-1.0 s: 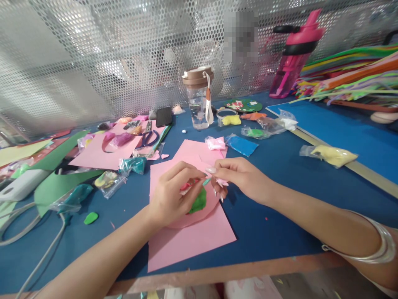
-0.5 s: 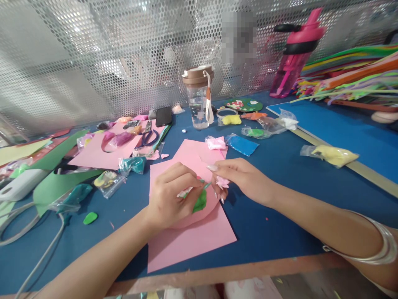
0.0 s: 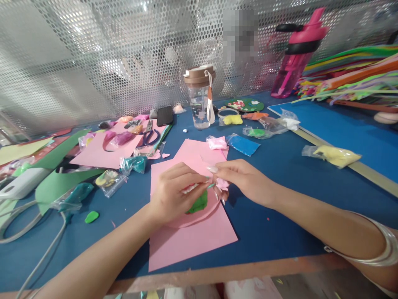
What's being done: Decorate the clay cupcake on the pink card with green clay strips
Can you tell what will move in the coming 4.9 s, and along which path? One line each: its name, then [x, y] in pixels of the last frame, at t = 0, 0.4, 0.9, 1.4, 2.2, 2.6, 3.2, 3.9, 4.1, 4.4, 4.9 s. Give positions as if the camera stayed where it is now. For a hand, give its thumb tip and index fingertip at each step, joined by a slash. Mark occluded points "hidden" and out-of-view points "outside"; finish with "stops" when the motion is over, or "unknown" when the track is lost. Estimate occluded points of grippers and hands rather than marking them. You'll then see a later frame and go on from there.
small lump of light pink clay: [221, 184] [221, 176] [224, 175] [218, 176] [213, 180] [218, 170] [208, 182] [202, 178] [202, 177] [203, 191] [203, 186]
left hand: [208, 184]/[208, 184] [205, 183]/[204, 185] [215, 194]/[214, 205] [240, 284]/[243, 294] outside [233, 269]/[239, 271] [201, 186]/[199, 174] [185, 170]/[190, 171] [188, 175]/[197, 169] [200, 183]/[204, 187] [203, 188]/[213, 184]
right hand: [205, 171]/[223, 188] [205, 184]/[220, 185] [213, 165]/[224, 178] [209, 168]/[219, 180] [205, 188]/[213, 185] [207, 185]/[216, 175] [200, 191]/[204, 189] [201, 186]/[207, 197] [203, 198]/[194, 187] [199, 200]/[203, 203] [199, 205]/[194, 202]

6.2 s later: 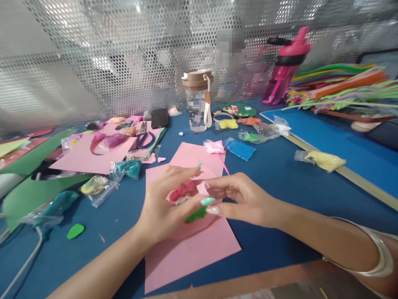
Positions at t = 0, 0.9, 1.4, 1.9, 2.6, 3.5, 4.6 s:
small lump of light pink clay: [203, 189] [208, 181] [211, 169] [205, 172] [204, 192] [197, 185] [203, 173]
left hand: [205, 192]/[205, 172] [197, 206]/[214, 173] [188, 209]/[204, 182] [186, 214]/[202, 174] [202, 196]/[208, 185] [191, 186]/[197, 182] [194, 189]/[199, 183]
right hand: [207, 214]/[189, 196] [206, 197]/[190, 188] [211, 184]/[196, 178] [216, 186]/[196, 173] [227, 178]/[195, 207] [213, 172]/[204, 193] [209, 175]/[201, 187]

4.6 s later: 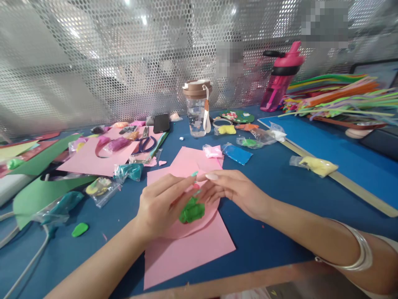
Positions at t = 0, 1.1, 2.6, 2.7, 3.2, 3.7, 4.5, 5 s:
small lump of light pink clay: [201, 176] hidden hidden hidden hidden [201, 195] hidden hidden
left hand: [192, 190]/[197, 184] [222, 217]/[226, 184] [223, 222]/[230, 188] [229, 233]/[241, 202] [231, 232]/[245, 207] [207, 201]/[206, 192] [211, 210]/[214, 199] [209, 212]/[212, 203]
right hand: [206, 177]/[198, 189] [246, 146]/[194, 169] [252, 141]/[194, 163] [250, 143]/[196, 164] [248, 148]/[195, 167] [201, 201]/[190, 203] [202, 219]/[195, 217] [202, 224]/[192, 217]

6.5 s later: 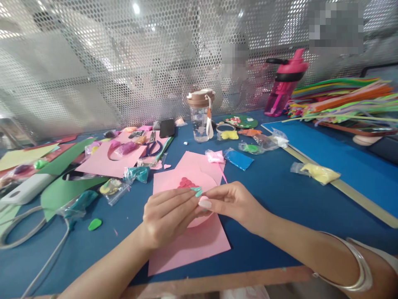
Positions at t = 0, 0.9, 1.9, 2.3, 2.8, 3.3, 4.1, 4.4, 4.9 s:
left hand: [202, 207]/[202, 204] [209, 209]/[205, 196] [197, 197]/[201, 197] [196, 196]/[204, 189] [187, 185]/[191, 186] [207, 209]/[210, 201] [199, 199]/[212, 188] [205, 203]/[214, 188] [203, 207]/[212, 203]
right hand: [201, 209]/[192, 204] [199, 212]/[194, 213] [203, 199]/[199, 202] [216, 182]/[197, 205] [207, 190]/[204, 202] [200, 225]/[203, 222] [200, 222]/[196, 212] [199, 215]/[195, 220] [197, 222]/[205, 230]

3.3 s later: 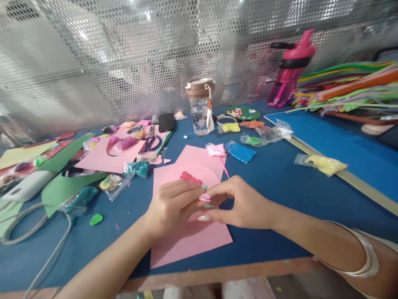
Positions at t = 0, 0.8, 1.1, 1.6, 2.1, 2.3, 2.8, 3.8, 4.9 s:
small lump of light pink clay: [205, 198] [205, 191] [208, 195] [208, 196] [203, 188] [202, 193] hidden hidden hidden
left hand: [207, 203]/[211, 195] [200, 193]/[212, 182] [205, 197]/[215, 181] [203, 201]/[213, 196] [199, 193]/[207, 183] [206, 199]/[209, 183] [200, 197]/[210, 190] [198, 192]/[205, 183] [201, 195]/[201, 194]
right hand: [201, 220]/[203, 216] [201, 216]/[196, 206] [199, 209]/[195, 215] [197, 217]/[206, 224] [205, 188]/[198, 200] [202, 196]/[195, 195] [204, 183]/[194, 211] [214, 168]/[212, 195] [213, 169]/[215, 195]

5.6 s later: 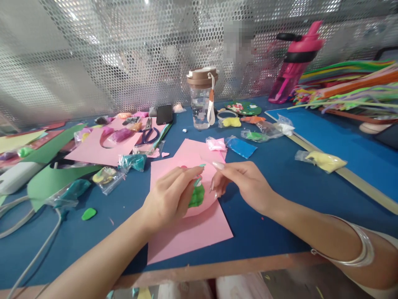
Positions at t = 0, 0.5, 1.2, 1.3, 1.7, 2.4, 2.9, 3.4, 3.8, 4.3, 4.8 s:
left hand: [194, 182]/[204, 175] [197, 188]/[205, 180] [208, 196]/[212, 184] [209, 198]/[212, 185] [202, 191]/[205, 189] [196, 180]/[198, 174] [196, 183]/[205, 175] [211, 198]/[213, 191] [209, 197]/[210, 188] [209, 198]/[208, 191] [211, 200]/[209, 191]
right hand: [214, 164]/[215, 189] [213, 164]/[210, 186] [202, 202]/[191, 192] [201, 202]/[192, 196] [202, 195]/[192, 191] [212, 173]/[206, 176] [210, 172]/[205, 175] [204, 201]/[198, 197] [204, 204]/[195, 199] [203, 204]/[196, 204] [201, 203]/[197, 207]

